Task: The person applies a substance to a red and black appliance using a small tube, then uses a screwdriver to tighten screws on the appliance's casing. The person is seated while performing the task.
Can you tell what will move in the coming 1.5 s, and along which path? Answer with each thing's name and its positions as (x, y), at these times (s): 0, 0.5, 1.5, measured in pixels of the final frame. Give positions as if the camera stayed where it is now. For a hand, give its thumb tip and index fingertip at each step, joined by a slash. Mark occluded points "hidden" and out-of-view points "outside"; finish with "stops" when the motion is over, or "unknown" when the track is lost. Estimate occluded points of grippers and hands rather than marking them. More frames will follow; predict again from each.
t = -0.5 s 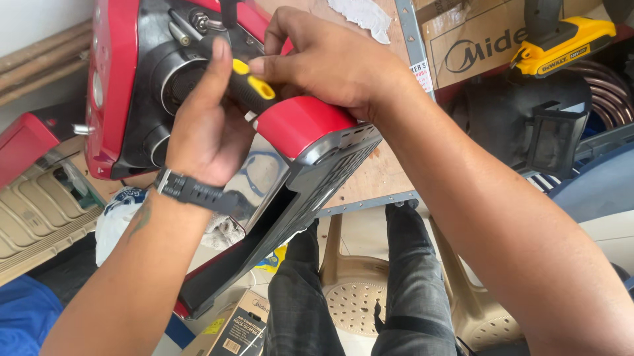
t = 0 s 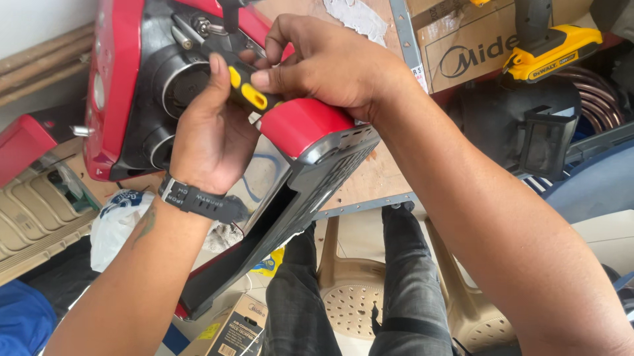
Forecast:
black and yellow screwdriver: (237, 79) (230, 82) (243, 92)
left hand: (212, 50)/(250, 54) (210, 65)/(250, 64) (209, 69)/(262, 68)
right hand: (250, 81)/(263, 66) (239, 90)/(258, 72) (252, 107)/(267, 82)

